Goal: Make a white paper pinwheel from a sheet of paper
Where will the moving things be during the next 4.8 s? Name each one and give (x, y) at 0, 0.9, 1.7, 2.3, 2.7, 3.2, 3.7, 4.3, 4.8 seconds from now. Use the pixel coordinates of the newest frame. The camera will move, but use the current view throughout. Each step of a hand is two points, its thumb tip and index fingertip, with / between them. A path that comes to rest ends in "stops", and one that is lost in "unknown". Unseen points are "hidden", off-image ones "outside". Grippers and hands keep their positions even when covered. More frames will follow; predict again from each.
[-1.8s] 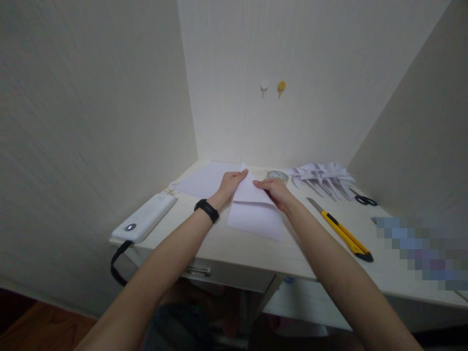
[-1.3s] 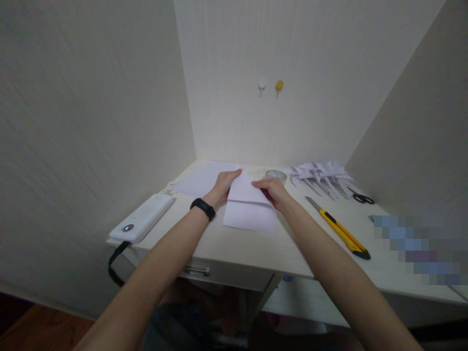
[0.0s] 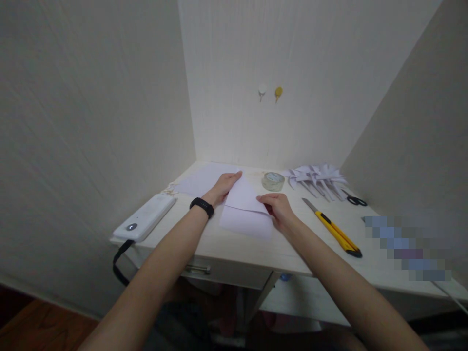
folded white paper sheet: (245, 209) (250, 203) (277, 236) (280, 235) (304, 238) (303, 239) (291, 243) (286, 242) (274, 231)
left hand: (244, 171)/(244, 182) (240, 166)/(239, 179) (257, 217)/(256, 215) (262, 217)/(260, 219) (257, 214)/(254, 217) (255, 202)/(254, 205) (261, 198)/(256, 204) (260, 197)/(255, 202) (252, 188)/(249, 191)
right hand: (256, 199)/(259, 203) (280, 200)/(279, 202) (271, 219)/(272, 221) (274, 217)/(281, 221) (295, 219)/(300, 222) (300, 220)/(306, 225) (294, 225)/(300, 229) (262, 207)/(265, 210) (278, 216)/(278, 216)

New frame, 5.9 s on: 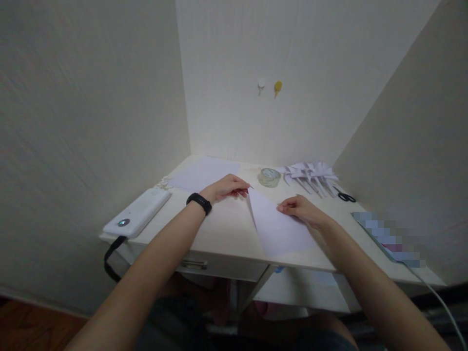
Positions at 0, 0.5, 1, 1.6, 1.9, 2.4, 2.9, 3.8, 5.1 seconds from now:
folded white paper sheet: (278, 226) (306, 237) (281, 243) (278, 240) (273, 227) (267, 177) (265, 193) (270, 196) (266, 193)
left hand: (251, 188)/(248, 193) (251, 200)/(249, 204) (264, 219)/(260, 222) (257, 221)/(256, 219) (253, 211)/(252, 210) (258, 186)/(257, 182) (254, 181)/(249, 184) (252, 190)/(251, 189) (251, 172)/(255, 180)
right hand: (276, 210)/(280, 214) (293, 216)/(299, 221) (272, 222)/(274, 225) (294, 220)/(292, 221) (301, 210)/(299, 211) (280, 178)/(278, 180) (270, 190)/(271, 191) (273, 196)/(271, 187) (275, 188)/(273, 180)

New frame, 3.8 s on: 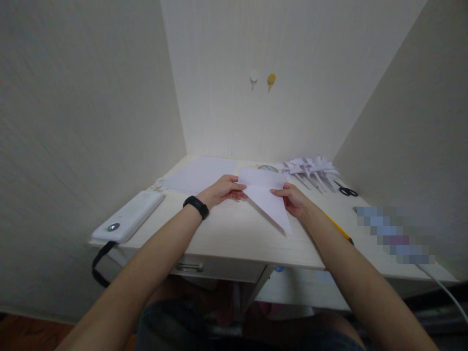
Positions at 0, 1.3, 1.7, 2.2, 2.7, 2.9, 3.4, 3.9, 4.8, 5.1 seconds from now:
folded white paper sheet: (266, 194) (262, 191) (245, 183) (260, 182) (259, 184) (259, 184) (259, 186) (260, 189) (256, 202) (255, 203)
left hand: (248, 188)/(247, 187) (245, 170)/(251, 178) (248, 173)/(246, 175) (256, 182)/(258, 183) (256, 183)/(256, 185) (256, 183)/(255, 186) (260, 185)/(257, 186) (262, 185)/(257, 189) (267, 187)/(261, 188) (266, 188)/(259, 190)
right hand: (270, 193)/(268, 184) (272, 185)/(269, 177) (258, 198)/(256, 176) (266, 183)/(267, 171) (267, 182)/(268, 178) (269, 182)/(269, 176) (269, 181)/(268, 178) (272, 179)/(271, 178) (266, 179)/(269, 187) (266, 180)/(269, 189)

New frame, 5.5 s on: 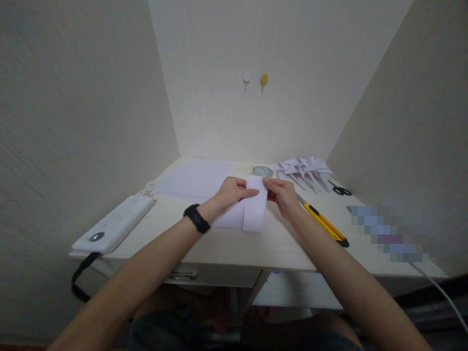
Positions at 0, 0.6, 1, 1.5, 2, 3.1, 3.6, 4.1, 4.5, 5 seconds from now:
folded white paper sheet: (249, 208) (248, 203) (246, 202) (243, 200) (241, 200) (236, 200) (246, 212) (253, 228) (242, 209) (253, 200)
left hand: (261, 193)/(251, 195) (257, 188)/(245, 192) (256, 186)/(239, 189) (253, 184)/(238, 186) (252, 182)/(237, 185) (245, 184)/(235, 184) (253, 191)/(241, 191) (249, 193)/(241, 197) (236, 181)/(231, 182) (237, 177)/(233, 180)
right hand: (262, 180)/(263, 189) (256, 186)/(258, 194) (254, 188)/(257, 197) (251, 192)/(255, 201) (249, 197)/(254, 203) (249, 215)/(248, 207) (253, 191)/(256, 198) unknown

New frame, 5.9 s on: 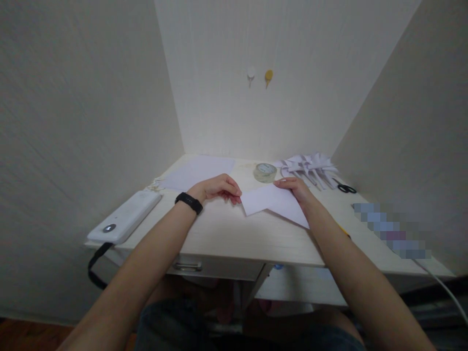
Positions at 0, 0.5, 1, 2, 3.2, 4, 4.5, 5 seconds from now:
folded white paper sheet: (274, 202) (263, 203) (268, 225) (255, 214) (256, 205) (263, 209) (255, 213) (251, 213)
left hand: (241, 196)/(240, 198) (247, 187)/(243, 195) (255, 208)/(254, 209) (243, 199)/(241, 200) (228, 195)/(226, 199) (239, 186)/(233, 193) unknown
right hand: (273, 186)/(275, 186) (263, 189)/(266, 190) (260, 207)/(258, 207) (273, 203)/(271, 202) (272, 199)/(274, 199) (287, 226)/(289, 228) (285, 224)/(294, 227) (295, 224)/(297, 227)

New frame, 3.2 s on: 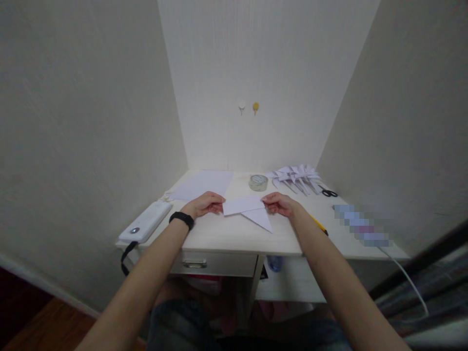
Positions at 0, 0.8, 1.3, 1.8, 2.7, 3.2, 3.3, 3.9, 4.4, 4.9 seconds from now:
folded white paper sheet: (250, 210) (255, 212) (249, 215) (246, 216) (254, 223) (255, 222) (255, 224) (252, 223) stops
yellow and black utility knife: (317, 222) (317, 222) (317, 222) (317, 222) (317, 222) (317, 222) (317, 222) (317, 222) (317, 222) (306, 215)
left hand: (227, 203)/(225, 205) (235, 195)/(231, 201) unknown
right hand: (262, 203)/(265, 204) (274, 224)/(277, 226) (272, 223)/(281, 226) (281, 223)/(283, 226) (281, 237)/(274, 228) (282, 241)/(274, 225) (281, 242)/(272, 228) (283, 237)/(277, 227) (284, 236)/(279, 225) (308, 220)/(314, 219)

